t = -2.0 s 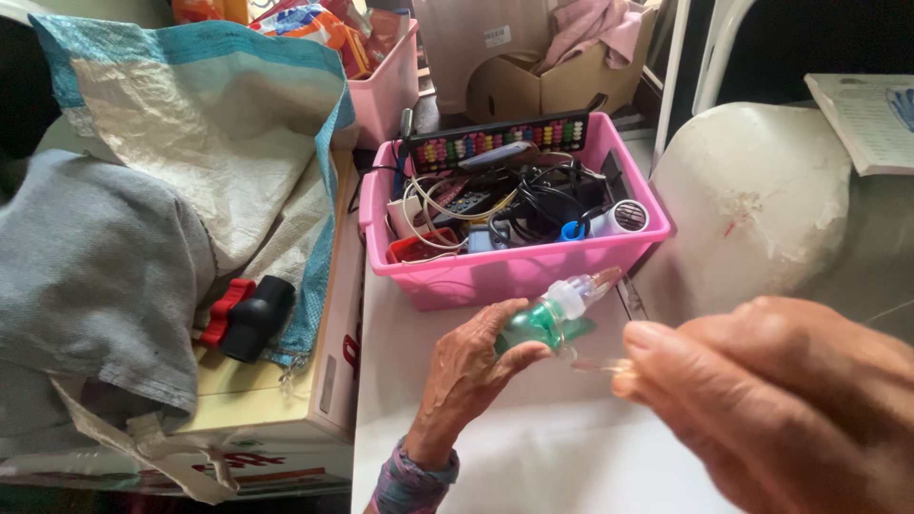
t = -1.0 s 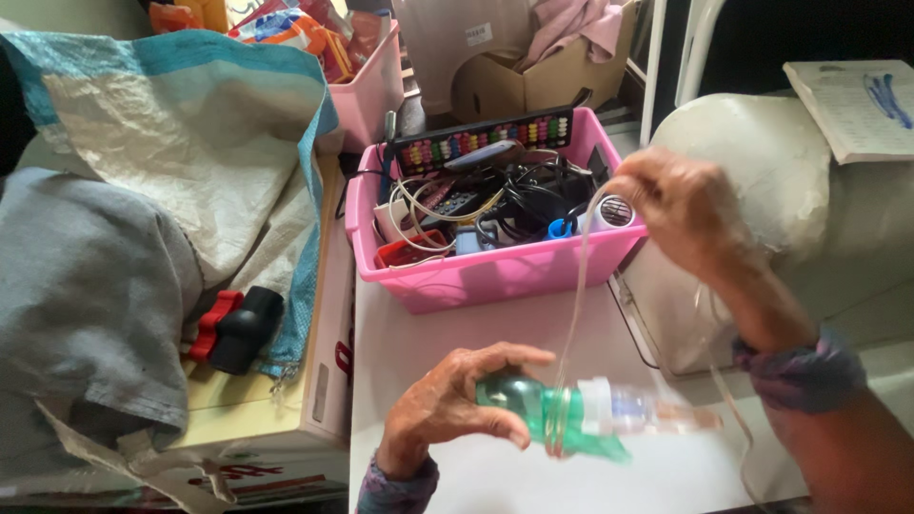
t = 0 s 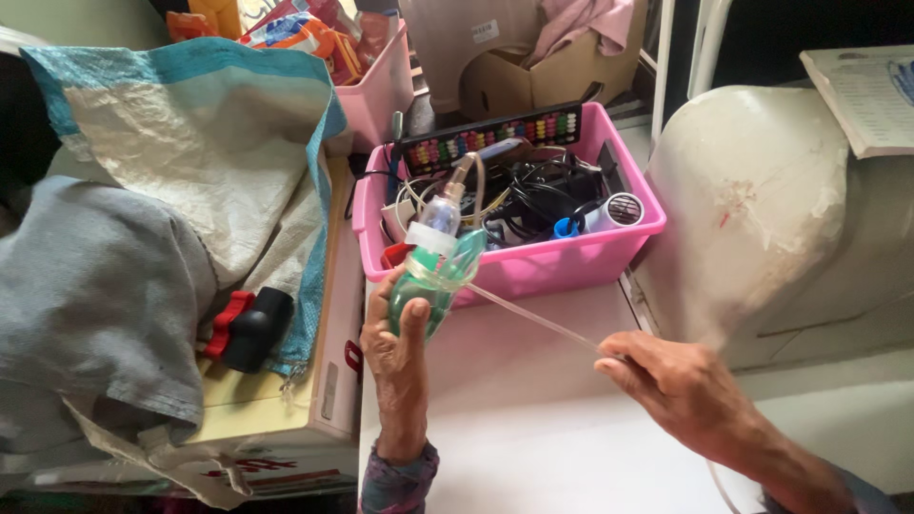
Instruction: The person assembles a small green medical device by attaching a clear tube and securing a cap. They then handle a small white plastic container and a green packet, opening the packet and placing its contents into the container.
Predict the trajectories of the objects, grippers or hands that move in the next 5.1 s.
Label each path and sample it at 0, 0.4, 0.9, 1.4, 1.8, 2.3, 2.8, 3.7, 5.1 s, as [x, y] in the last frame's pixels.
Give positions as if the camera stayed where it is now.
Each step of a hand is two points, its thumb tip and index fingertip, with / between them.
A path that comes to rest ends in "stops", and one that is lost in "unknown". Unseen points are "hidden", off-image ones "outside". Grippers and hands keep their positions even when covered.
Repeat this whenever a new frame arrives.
green nebulizer mask with clear tube: [433, 268] [439, 266] [529, 301] [554, 332] [548, 317] [563, 338] [619, 420] [437, 267] [389, 262]
left hand: [418, 298]/[408, 264] [445, 303]/[407, 271] [539, 343]/[500, 285] [561, 364]/[531, 304] [551, 349]/[523, 296] [561, 380]/[544, 309] [588, 476]/[582, 331] [426, 308]/[400, 267] [371, 301]/[364, 267]
right hand: [605, 371]/[609, 354] [656, 385]/[656, 359] [656, 394]/[669, 363] [573, 414]/[585, 393] [611, 356]/[632, 339] [651, 331]/[669, 304] [612, 295]/[616, 278] [630, 419]/[615, 413] [788, 425]/[780, 400]

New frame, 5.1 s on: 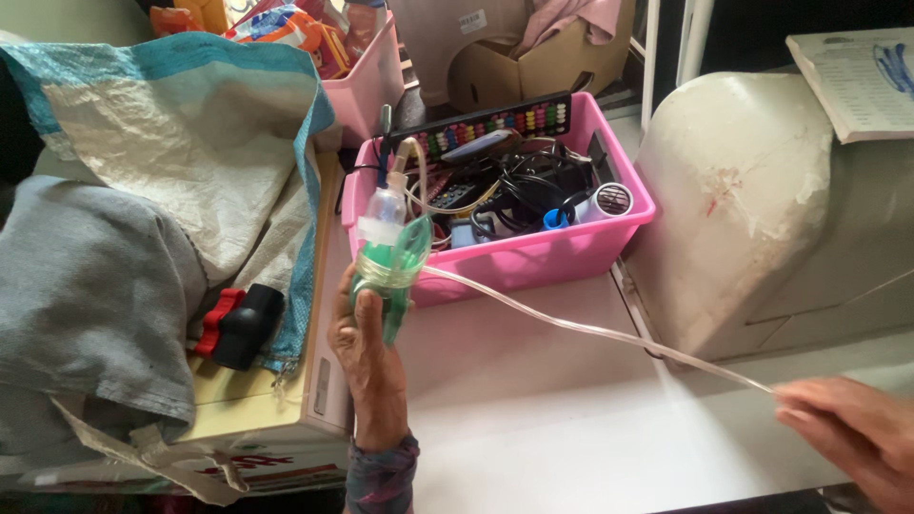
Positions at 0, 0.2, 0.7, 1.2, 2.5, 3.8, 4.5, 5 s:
green nebulizer mask with clear tube: [386, 260] [398, 265] [535, 348] [532, 444] [446, 276] [564, 366] [528, 373] [401, 270]
left hand: [367, 299]/[360, 264] [396, 295]/[367, 260] [523, 380]/[515, 321] [475, 470]/[523, 404] [446, 312]/[413, 266] [544, 403]/[543, 334] [498, 392]/[511, 339] [378, 303]/[373, 266]
right hand: [784, 416]/[776, 391] [800, 411]/[795, 388] [885, 281]/[878, 246] [641, 193]/[650, 188] [701, 430]/[702, 396] [684, 327]/[701, 293] [574, 363]/[553, 354] [604, 414]/[584, 400]

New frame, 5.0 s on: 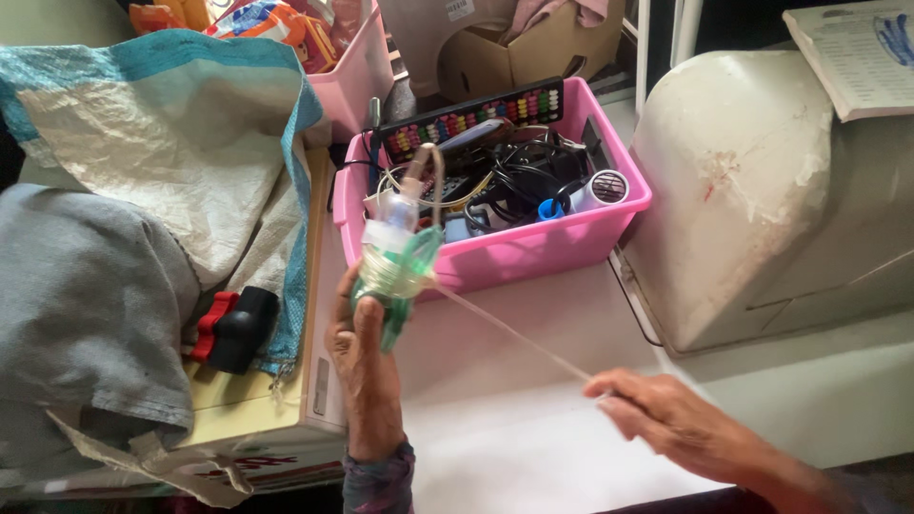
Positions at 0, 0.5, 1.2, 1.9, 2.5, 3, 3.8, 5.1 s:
green nebulizer mask with clear tube: [393, 268] [414, 266] [569, 373] [579, 387] [553, 343] [554, 388] [404, 266] [559, 352]
left hand: [369, 304]/[363, 265] [405, 295]/[386, 256] [550, 410]/[553, 339] [562, 408]/[558, 323] [539, 362]/[535, 317] [519, 412]/[526, 324] [377, 317]/[366, 272] [542, 397]/[543, 324]
right hand: [605, 407]/[585, 393] [705, 398]/[705, 377] [734, 333]/[760, 288] [645, 317]/[674, 293] [664, 393]/[690, 356] [611, 239]/[617, 223] [584, 331]/[576, 332] [616, 263]/[626, 229]

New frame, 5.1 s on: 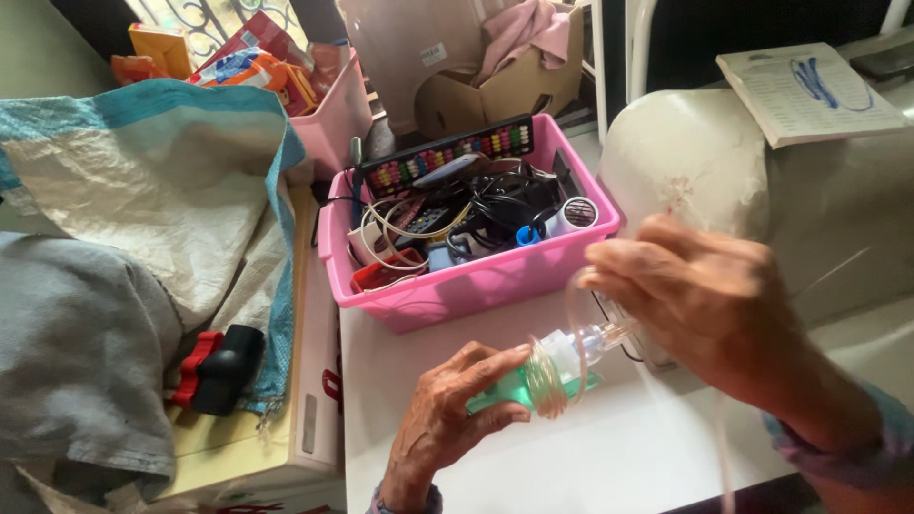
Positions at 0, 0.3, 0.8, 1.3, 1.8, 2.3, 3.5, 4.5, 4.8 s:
green nebulizer mask with clear tube: [543, 371] [537, 367] [514, 371] [500, 359] [439, 266] [467, 267] [522, 368] [468, 275] [510, 254]
left hand: [529, 417]/[526, 346] [521, 408]/[516, 340] [479, 396]/[491, 346] [429, 390]/[468, 332] [430, 303]/[399, 258] [468, 307]/[429, 266] [472, 381]/[509, 340] [463, 310]/[432, 262] [501, 295]/[473, 243]
right hand: [590, 285]/[597, 253] [549, 300]/[560, 278] [537, 303]/[530, 305] [511, 284]/[504, 274] [517, 306]/[518, 306] [579, 314]/[579, 303] [522, 265]/[515, 247] [578, 336]/[563, 330] [622, 332]/[605, 333]

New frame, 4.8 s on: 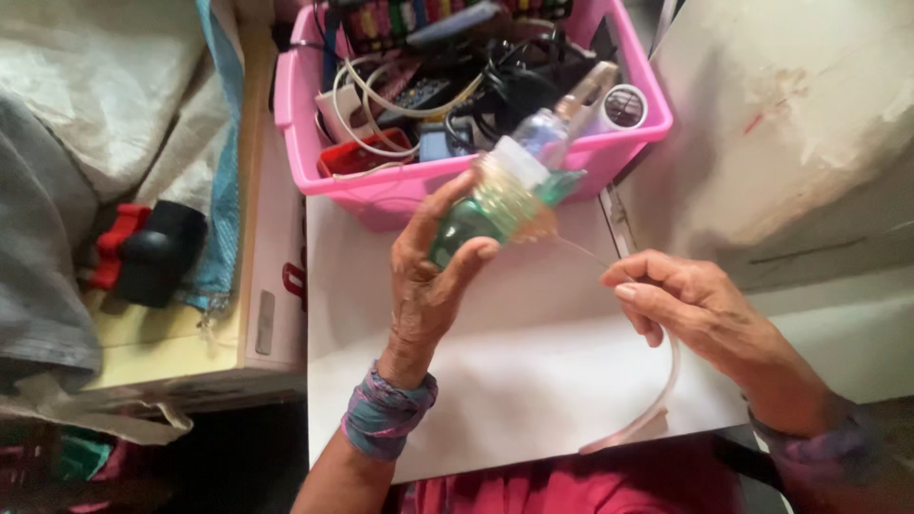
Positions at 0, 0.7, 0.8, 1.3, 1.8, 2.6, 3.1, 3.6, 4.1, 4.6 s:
green nebulizer mask with clear tube: [510, 196] [506, 248] [507, 247] [502, 239] [491, 241] [512, 284] [516, 306] [441, 226] [475, 258] [515, 287]
left hand: [496, 245]/[467, 179] [486, 283]/[471, 232] [487, 281]/[472, 233] [481, 274]/[468, 224] [469, 269]/[466, 221] [472, 302]/[489, 259] [476, 323]/[499, 279] [422, 264]/[409, 211] [447, 285]/[441, 231] [501, 319]/[483, 267]
right hand: [627, 292]/[606, 291] [742, 389]/[734, 360] [750, 408]/[741, 376] [748, 399]/[742, 367] [597, 289]/[594, 259] [508, 320]/[506, 286] [505, 311]/[498, 266] [520, 302]/[510, 296] [589, 332]/[590, 318] [613, 373]/[617, 359]

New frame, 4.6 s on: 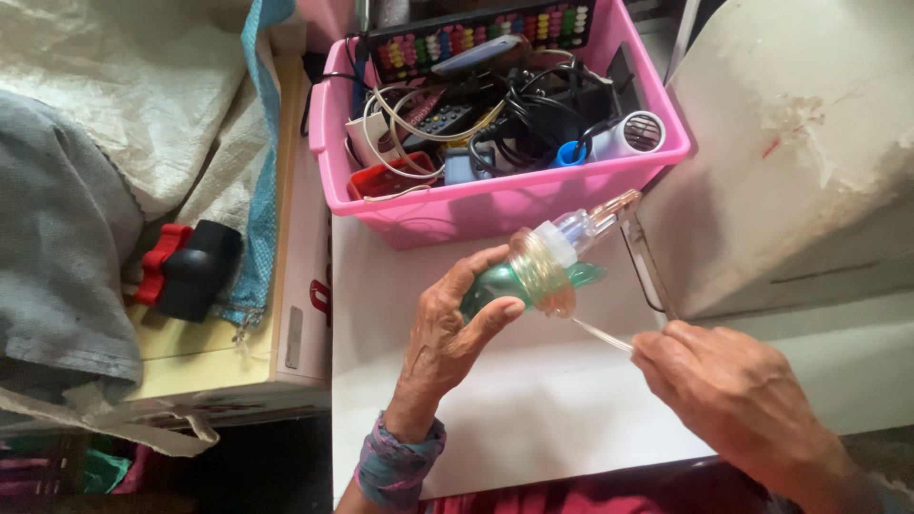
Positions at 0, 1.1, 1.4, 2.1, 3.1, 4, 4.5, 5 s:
green nebulizer mask with clear tube: [540, 270] [503, 240] [546, 306] [537, 333] [519, 248] [473, 243] [393, 223] [358, 218]
left hand: [525, 303]/[506, 248] [489, 277]/[459, 215] [520, 328]/[522, 273] [487, 332]/[526, 302] [499, 281]/[479, 229] [434, 285]/[436, 221] [346, 278]/[358, 216] [298, 286]/[321, 211]
right hand: [641, 364]/[646, 349] [704, 380]/[702, 339] [679, 313]/[680, 262] [564, 263]/[555, 263] [580, 374]/[579, 352] [589, 394]/[574, 362] [644, 474]/[655, 432] [635, 511]/[644, 443]

